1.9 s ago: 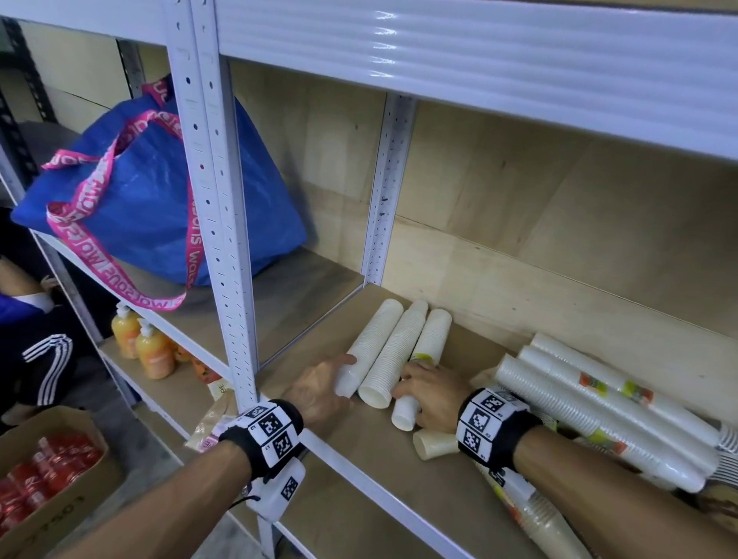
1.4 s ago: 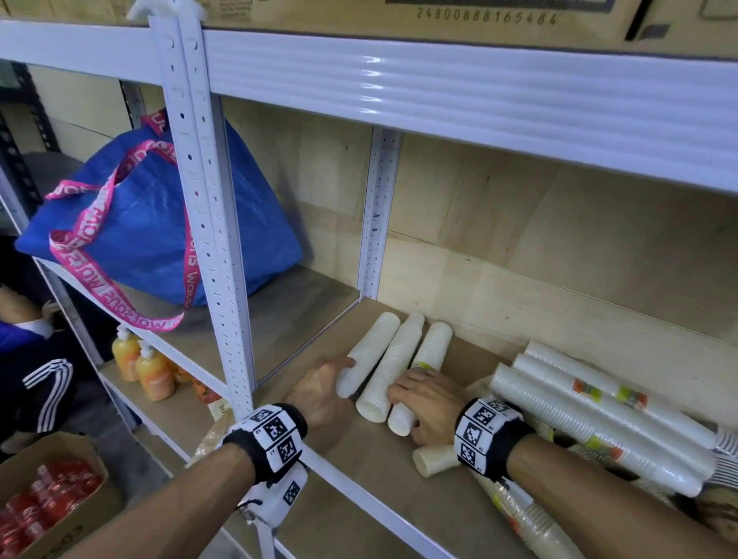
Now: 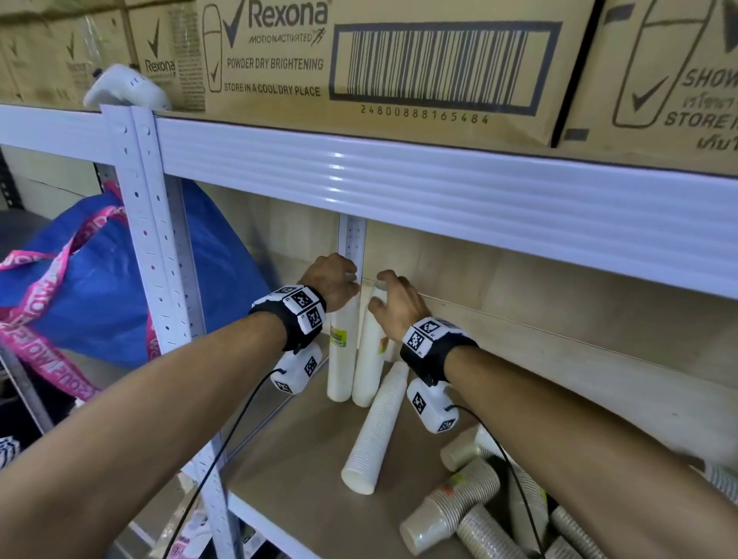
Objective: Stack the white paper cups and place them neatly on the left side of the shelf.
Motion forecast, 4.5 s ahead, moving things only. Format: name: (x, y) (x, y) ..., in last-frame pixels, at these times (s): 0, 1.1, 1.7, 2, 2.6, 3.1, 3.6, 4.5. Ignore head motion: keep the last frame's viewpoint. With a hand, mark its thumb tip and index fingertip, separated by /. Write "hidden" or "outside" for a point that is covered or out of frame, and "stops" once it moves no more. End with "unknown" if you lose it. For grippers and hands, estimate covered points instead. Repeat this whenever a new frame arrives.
tall white paper cup stack: (377, 428) (377, 428) (377, 428) (377, 428) (377, 428) (381, 424) (382, 424) (393, 346)
tall white paper cup stack: (584, 485) (584, 485) (584, 485) (584, 485) (584, 485) (556, 466) (560, 469) (493, 372)
left hand: (357, 282)/(350, 285) (360, 285)/(354, 277) (363, 278)/(356, 259) (391, 262)/(382, 238) (431, 389)/(415, 356) (400, 443)/(384, 390) (394, 446)/(379, 391) (399, 395)/(382, 346)
right hand: (374, 298)/(377, 279) (370, 286)/(373, 273) (377, 291)/(388, 263) (422, 296)/(432, 264) (543, 423)/(549, 382) (600, 512)/(611, 470) (608, 516)/(616, 465) (497, 327)/(496, 296)

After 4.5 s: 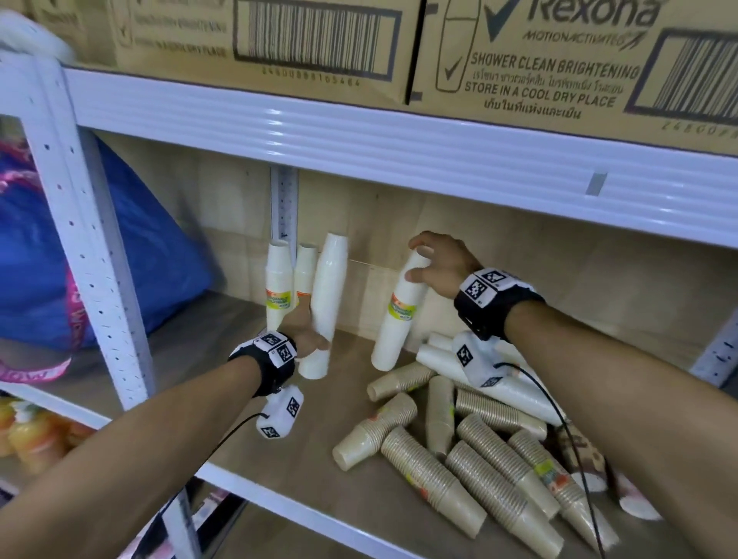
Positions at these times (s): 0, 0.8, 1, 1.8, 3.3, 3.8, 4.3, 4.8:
tall white paper cup stack: (325, 305) (324, 327) (323, 331) (321, 328) (321, 328) (283, 322) (256, 319) (256, 317)
tall white paper cup stack: (401, 309) (349, 328) (349, 328) (348, 326) (350, 328) (319, 320) (285, 319) (285, 318)
left hand: (331, 346)/(315, 305) (335, 359)/(321, 324) (338, 322)/(321, 289) (329, 282)/(333, 272) (336, 275)/(339, 263) (296, 267)/(300, 260) (271, 267)/(278, 256) (276, 253)/(279, 245)
right hand: (407, 276)/(407, 250) (350, 285)/(354, 260) (346, 278)/(357, 261) (355, 275)/(352, 264) (354, 277)/(354, 266) (322, 268)/(320, 255) (287, 268)/(292, 252) (288, 257)/(289, 245)

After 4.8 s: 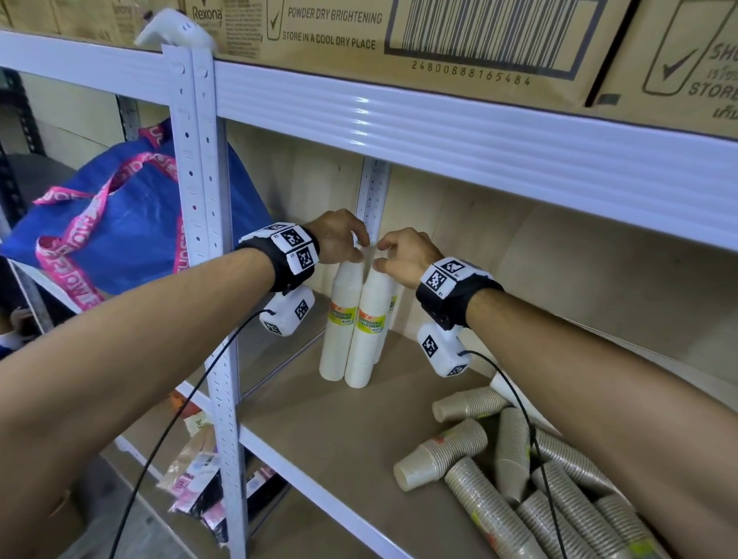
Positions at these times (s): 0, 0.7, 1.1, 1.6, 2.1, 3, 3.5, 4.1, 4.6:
tall white paper cup stack: (340, 317) (364, 308) stops
tall white paper cup stack: (370, 324) (400, 312) stops
tall white paper cup stack: hidden (582, 427) (582, 427) (591, 427) (589, 429) (588, 357) (467, 328) (342, 347) (332, 353)
tall white paper cup stack: hidden (582, 405) (582, 405) (587, 406) (585, 405) (624, 378) (544, 339) (388, 352) (369, 360)
left hand: (365, 255)/(368, 245) (490, 264)/(491, 256) (538, 354)/(539, 340) (521, 406)/(528, 381) (516, 407)/(525, 385) (565, 304)/(569, 286) (473, 247)/(475, 220) (356, 274)/(362, 252) (348, 291)/(351, 270)
right hand: (377, 260)/(378, 247) (533, 290)/(536, 274) (602, 378)/(608, 364) (638, 440)/(634, 424) (628, 438)/(624, 424) (629, 356)/(633, 337) (534, 280)/(535, 249) (382, 294)/(380, 269) (362, 298)/(362, 271)

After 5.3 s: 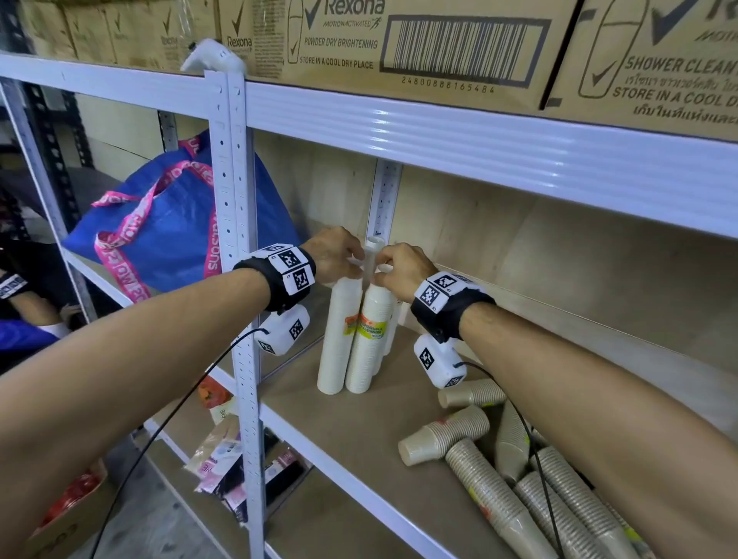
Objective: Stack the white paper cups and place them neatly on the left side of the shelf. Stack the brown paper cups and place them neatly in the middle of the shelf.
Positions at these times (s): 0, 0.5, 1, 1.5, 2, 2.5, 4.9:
tall white paper cup stack: (339, 330) (338, 326) (335, 324) (334, 301) stops
tall white paper cup stack: (369, 334) (366, 332) (366, 332) (355, 301) stops
brown paper cup stack: (444, 436) (444, 436) (444, 436) (444, 436) (444, 436) (443, 436) (434, 336)
brown paper cup stack: (497, 500) (497, 500) (497, 500) (497, 500) (497, 500) (496, 500) (459, 342)
left hand: (363, 269)/(362, 256) (360, 268)/(365, 258) (355, 267)/(360, 257) (398, 246)/(396, 233) (453, 354)/(455, 339) (437, 449)/(444, 419) (441, 309)/(444, 297)
right hand: (372, 279)/(375, 268) (374, 271)/(370, 263) (370, 270)/(369, 259) (398, 272)/(400, 262) (472, 381)/(474, 365) (494, 499)/(503, 475) (461, 324)/(461, 305)

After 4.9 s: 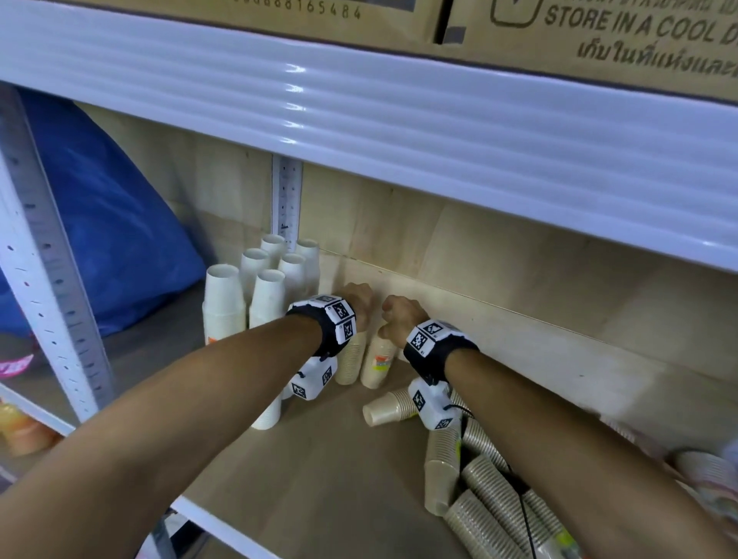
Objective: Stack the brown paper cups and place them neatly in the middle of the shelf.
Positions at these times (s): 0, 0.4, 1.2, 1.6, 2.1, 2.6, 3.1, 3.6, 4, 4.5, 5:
brown paper cup stack: (352, 349) (352, 347) (355, 348) (356, 348) (355, 348) (352, 379) stops
brown paper cup stack: (379, 354) (379, 353) (382, 352) (382, 351) (382, 352) (381, 386) stops
brown paper cup stack: (395, 406) (395, 406) (395, 406) (395, 406) (395, 406) (395, 406) (395, 406) (407, 404) (411, 402) (414, 394) (400, 387)
brown paper cup stack: (484, 528) (484, 528) (484, 528) (484, 528) (484, 528) (484, 528) (484, 528) (484, 528) (501, 549) (501, 530) (498, 431)
left hand: (359, 315)/(363, 299) (363, 311)/(360, 298) (365, 313)/(358, 305) (366, 317)/(357, 304) (367, 311)/(363, 300) (396, 296)/(396, 275) (416, 364)/(421, 339) (392, 421)/(398, 377) (383, 427)/(393, 389) (388, 393)/(397, 370) (404, 351)/(414, 341)
right hand: (382, 329)/(383, 306) (378, 320)/(382, 312) (376, 321)/(384, 315) (374, 322)/(383, 315) (376, 324)/(383, 314) (391, 324)/(402, 298) (447, 417)/(444, 386) (494, 550)/(503, 495) outside/(524, 555) outside/(536, 541) (514, 432)/(514, 406)

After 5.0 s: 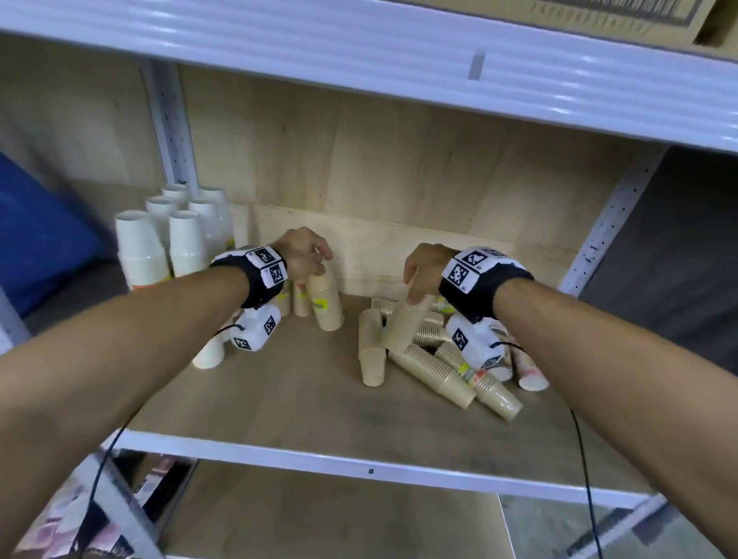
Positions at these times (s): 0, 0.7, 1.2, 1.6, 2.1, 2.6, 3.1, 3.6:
brown paper cup stack: (324, 296) (271, 304) (272, 308) (273, 310) (274, 310) (274, 310) (273, 309) (265, 299)
brown paper cup stack: (407, 316) (318, 307) (305, 311) (304, 310) (306, 310) (305, 311) (305, 310) (297, 301)
left hand: (322, 267)/(330, 259) (280, 277)/(280, 266) (281, 277)/(284, 272) (285, 279)/(285, 275) (285, 278)/(285, 274) (285, 280)/(282, 273) (284, 279)/(282, 273) (269, 268)/(266, 262)
right hand: (412, 300)/(411, 285) (310, 284)/(308, 274) (293, 278)/(301, 269) (290, 278)/(307, 272) (296, 279)/(305, 273) (300, 279)/(306, 273) (301, 279)/(306, 274) (294, 268)/(295, 266)

